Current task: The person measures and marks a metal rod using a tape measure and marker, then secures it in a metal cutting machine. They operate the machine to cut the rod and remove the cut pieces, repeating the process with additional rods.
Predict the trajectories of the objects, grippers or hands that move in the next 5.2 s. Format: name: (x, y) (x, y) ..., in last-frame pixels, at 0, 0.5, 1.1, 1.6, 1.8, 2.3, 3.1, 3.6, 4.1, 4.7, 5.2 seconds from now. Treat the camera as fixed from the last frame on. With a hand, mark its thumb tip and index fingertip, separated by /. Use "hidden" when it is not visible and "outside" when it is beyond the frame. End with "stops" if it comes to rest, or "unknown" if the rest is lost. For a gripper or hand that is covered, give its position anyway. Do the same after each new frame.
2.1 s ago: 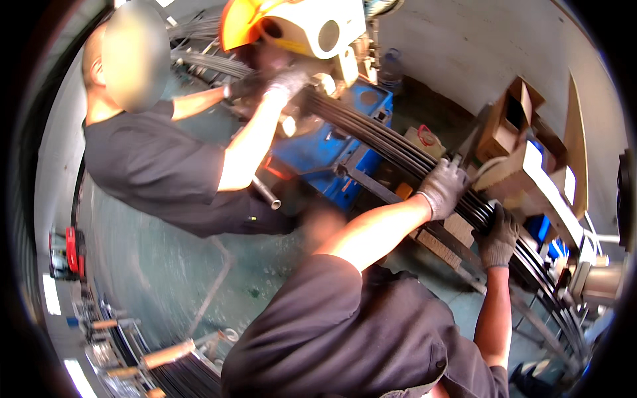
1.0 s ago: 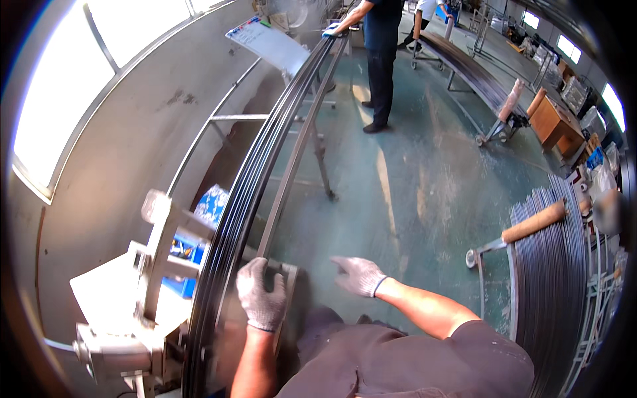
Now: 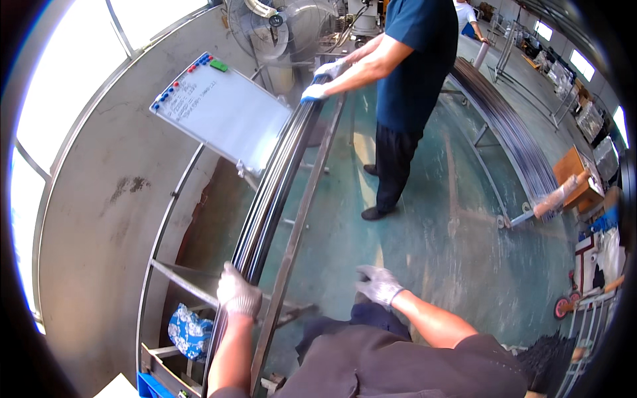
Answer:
bundle of long dark metal rods: (217, 343) (229, 305) (221, 392) (203, 381) (203, 381) (203, 381) (213, 377) (217, 372) stops
left hand: (252, 286)/(227, 268) (251, 290)/(235, 278) (302, 303)/(286, 293) outside outside outside outside outside stops
right hand: (356, 284)/(358, 269) (257, 218)/(257, 205) (263, 206)/(265, 201) (240, 275)/(232, 257) (245, 375)/(228, 371) outside outside stops

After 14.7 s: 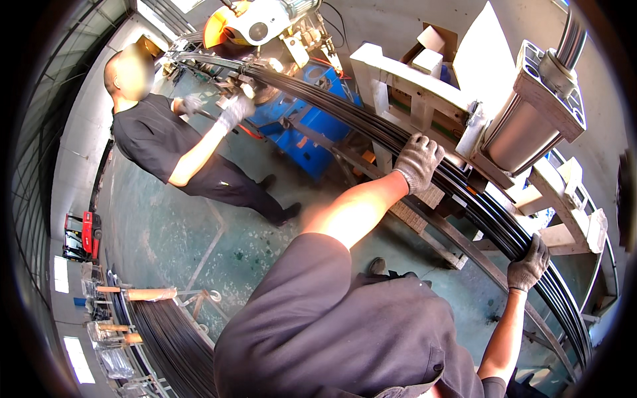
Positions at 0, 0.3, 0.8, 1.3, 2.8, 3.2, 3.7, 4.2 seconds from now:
left hand: (427, 168)/(435, 149) (428, 166)/(433, 152) (419, 168)/(434, 155) (407, 156)/(423, 143) (414, 161)/(424, 150) (417, 168)/(428, 151) stops
right hand: (529, 253)/(536, 234) (529, 253)/(535, 237) (524, 253)/(530, 238) (522, 250)/(528, 238) (511, 247)/(520, 233) (512, 245)/(520, 237) (514, 244)/(524, 234) (515, 246)/(525, 233)

